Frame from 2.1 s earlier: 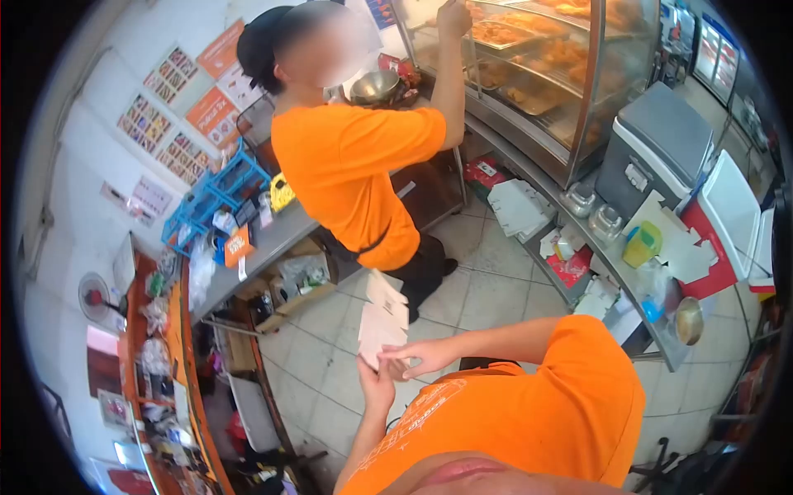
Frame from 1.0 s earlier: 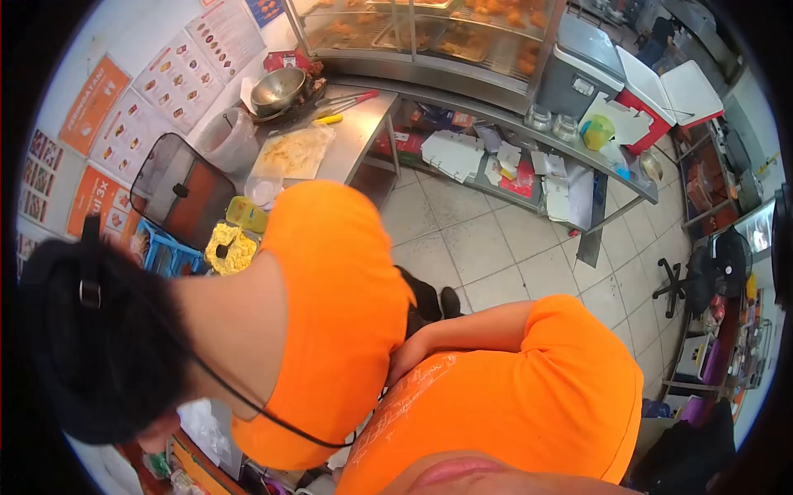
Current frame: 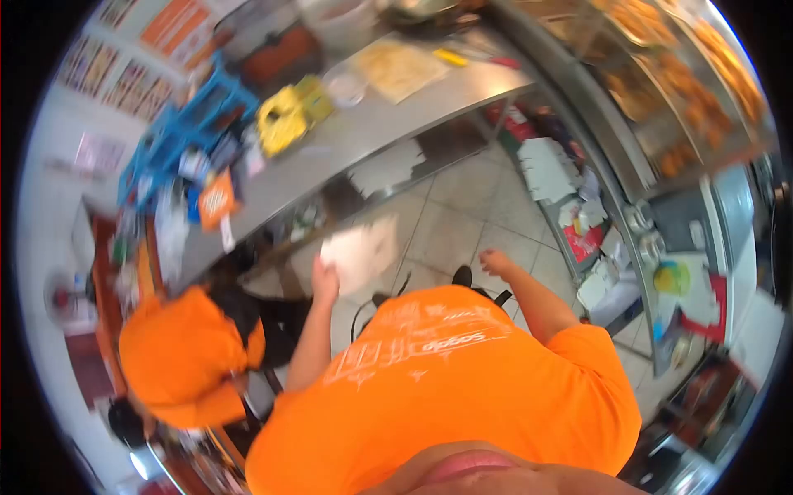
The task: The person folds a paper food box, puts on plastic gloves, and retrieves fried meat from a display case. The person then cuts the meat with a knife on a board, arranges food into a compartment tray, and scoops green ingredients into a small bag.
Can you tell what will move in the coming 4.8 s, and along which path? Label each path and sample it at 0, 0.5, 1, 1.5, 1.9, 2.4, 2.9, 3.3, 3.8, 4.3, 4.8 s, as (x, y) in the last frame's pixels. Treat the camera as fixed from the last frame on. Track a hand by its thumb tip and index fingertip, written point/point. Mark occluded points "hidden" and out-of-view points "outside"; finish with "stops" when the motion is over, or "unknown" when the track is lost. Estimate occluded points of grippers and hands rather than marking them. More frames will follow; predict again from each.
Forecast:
paper food box with orange, yellow and green print: (361, 252) (394, 207) (335, 156) (308, 121) (346, 121) (485, 131) (617, 226) (658, 223) (688, 215) (685, 200) (568, 223)
flat white paper box blank: (361, 252) (402, 211) (350, 164) (330, 144) stops
left hand: (333, 266)/(326, 254) (346, 221)/(334, 215) (297, 166)/(289, 161) (281, 121)/(282, 113) (329, 111)/(327, 107) (468, 98)/(469, 82) (624, 221)/(626, 216) (657, 232)/(662, 228) (679, 222)/(686, 223) (682, 218)/(686, 213) (600, 238)/(604, 226)
right hand: (475, 259)/(476, 260) (445, 178)/(435, 181) (377, 141)/(379, 137) (301, 104)/(300, 101) (347, 96)/(346, 91) (502, 127)/(502, 123) (630, 243)/(628, 238) (663, 256)/(662, 249) (689, 242)/(688, 237) (690, 225)/(691, 221) (603, 244)/(603, 236)

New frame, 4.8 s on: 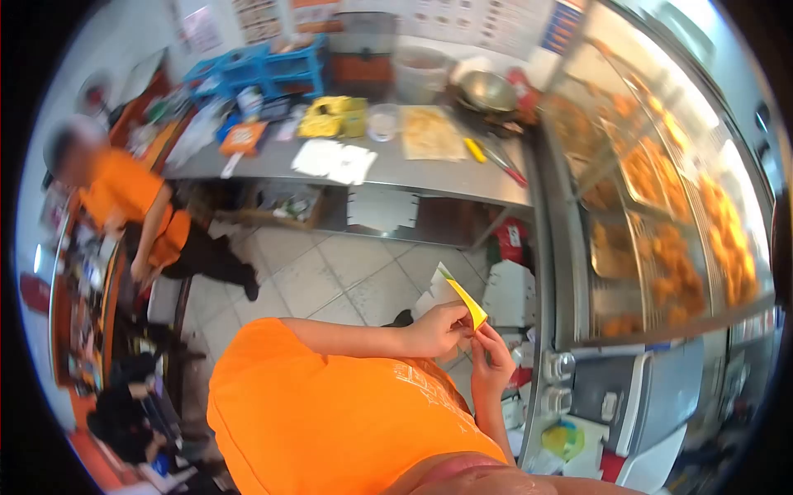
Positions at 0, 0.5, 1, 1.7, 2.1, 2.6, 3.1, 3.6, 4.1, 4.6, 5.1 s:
paper food box with orange, yellow and green print: (449, 301) (342, 257) (258, 231) (345, 282) (484, 381) (512, 424) (529, 421) (546, 383) (541, 390) (531, 408) (529, 431)
left hand: (471, 330)/(481, 322) (344, 283)/(356, 261) (242, 220)/(242, 214) (355, 248)/(360, 245) (480, 348)/(483, 344) (519, 400)/(522, 401) (531, 392)/(533, 393) (552, 344)/(555, 342) (536, 356)/(533, 352) (512, 398)/(548, 393) (506, 415)/(518, 416)
right hand: (476, 342)/(479, 333) (395, 256)/(397, 243) (293, 211)/(303, 185) (380, 276)/(387, 266) (487, 380)/(489, 378) (514, 410)/(522, 409) (512, 401)/(532, 395) (538, 432)/(537, 408) (540, 430)/(550, 411) (527, 408)/(527, 396) (536, 421)/(526, 409)

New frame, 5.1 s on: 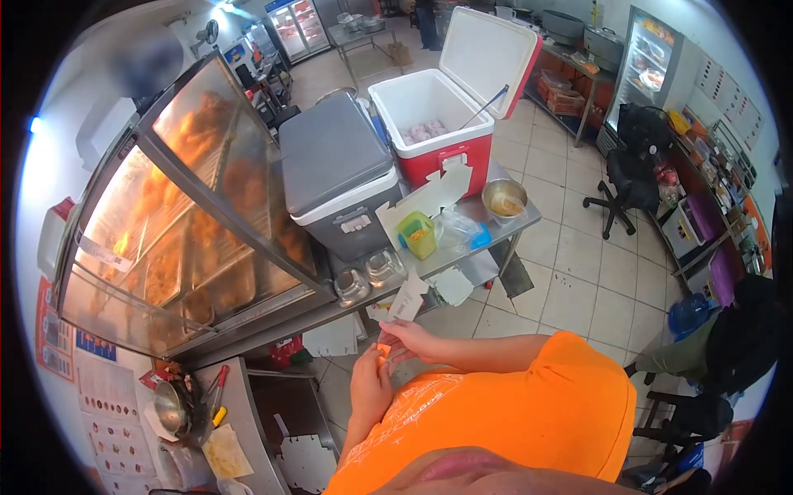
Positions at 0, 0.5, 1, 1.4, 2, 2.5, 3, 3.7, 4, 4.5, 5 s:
paper food box with orange, yellow and green print: (396, 324) (377, 364) (309, 452) outside outside outside outside (316, 411) (329, 388) (320, 402) (324, 463)
left hand: (385, 366)/(380, 354) (351, 364)/(352, 361) (314, 473)/(316, 470) outside outside outside outside (331, 436)/(325, 428) (348, 400)/(342, 400) (335, 388)/(335, 386) (318, 459)/(317, 457)
right hand: (382, 325)/(380, 335) (371, 352)/(370, 347) (310, 467)/(309, 465) outside outside outside outside (341, 404)/(345, 404) (356, 376)/(360, 374) (357, 398)/(353, 392) (315, 439)/(317, 439)

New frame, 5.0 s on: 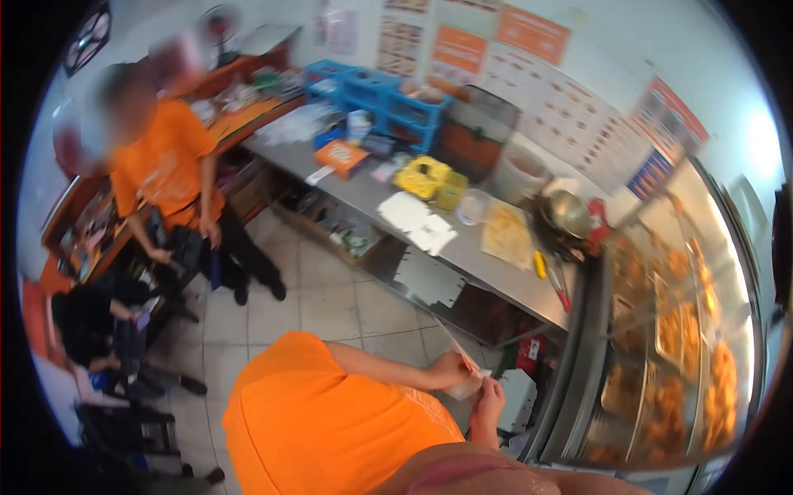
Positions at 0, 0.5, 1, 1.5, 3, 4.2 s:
paper food box with orange, yellow and green print: (463, 366) (332, 273) (294, 226) (339, 173) (402, 195) (522, 370)
left hand: (474, 373)/(474, 369) (340, 264)/(341, 263) (312, 236)/(306, 231) (330, 155)/(327, 155) (405, 175)/(411, 177) (542, 357)/(544, 362)
right hand: (486, 381)/(484, 381) (352, 268)/(352, 268) (315, 228)/(317, 228) (352, 186)/(354, 186) (418, 187)/(422, 189) (539, 372)/(541, 374)

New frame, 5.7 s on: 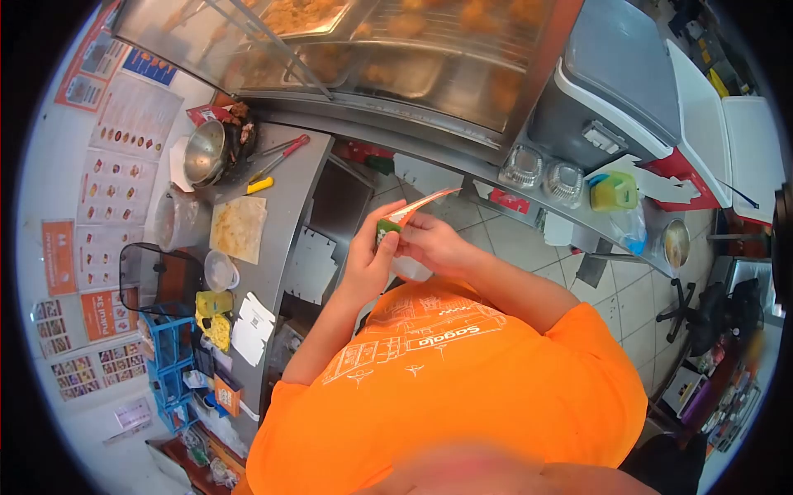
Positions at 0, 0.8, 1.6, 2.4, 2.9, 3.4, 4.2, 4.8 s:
paper food box with orange, yellow and green print: (411, 229) (437, 214) (320, 283) (245, 329) (253, 329) (223, 310) (341, 206) (266, 214)
left hand: (398, 235)/(401, 207) (403, 187)/(411, 174) (267, 290)/(266, 284) (216, 350)/(213, 349) (225, 336)/(223, 337) (208, 312)/(203, 311) (307, 219)/(305, 215) (247, 224)/(258, 221)
right hand: (398, 225)/(385, 221) (464, 184)/(456, 178) (276, 249)/(281, 252) (223, 324)/(225, 324) (231, 319)/(233, 318) (217, 302)/(212, 300) (326, 166)/(320, 162) (264, 199)/(269, 203)

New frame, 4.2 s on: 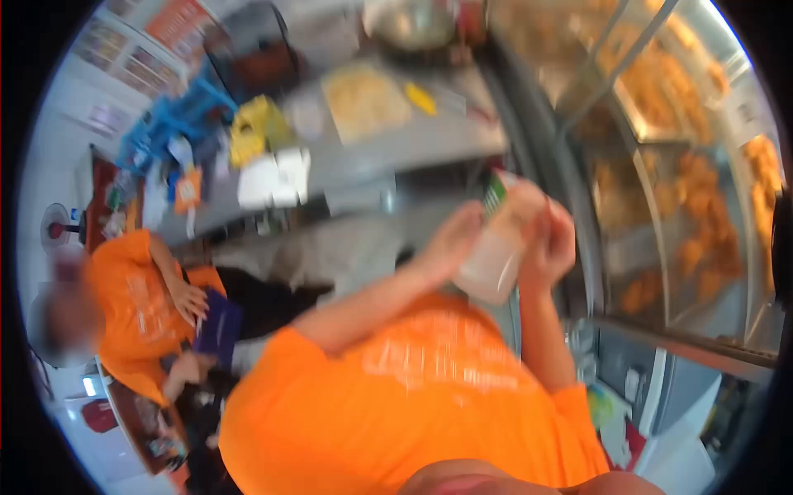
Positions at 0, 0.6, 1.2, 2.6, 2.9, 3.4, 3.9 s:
paper food box with orange, yellow and green print: (499, 238) (416, 137) (336, 77) (336, 77) hidden hidden hidden
left hand: (476, 220)/(476, 211) (395, 124)/(403, 133) (373, 110)/(372, 112) (581, 414)/(590, 423) (591, 416)/(602, 424) (570, 367)/(582, 371) (581, 372)/(587, 387)
right hand: (541, 216)/(540, 205) (436, 132)/(431, 135) (387, 107)/(394, 106) (623, 445)/(642, 404) (618, 466)/(657, 426) (603, 437)/(633, 425) (537, 491)/(599, 494)

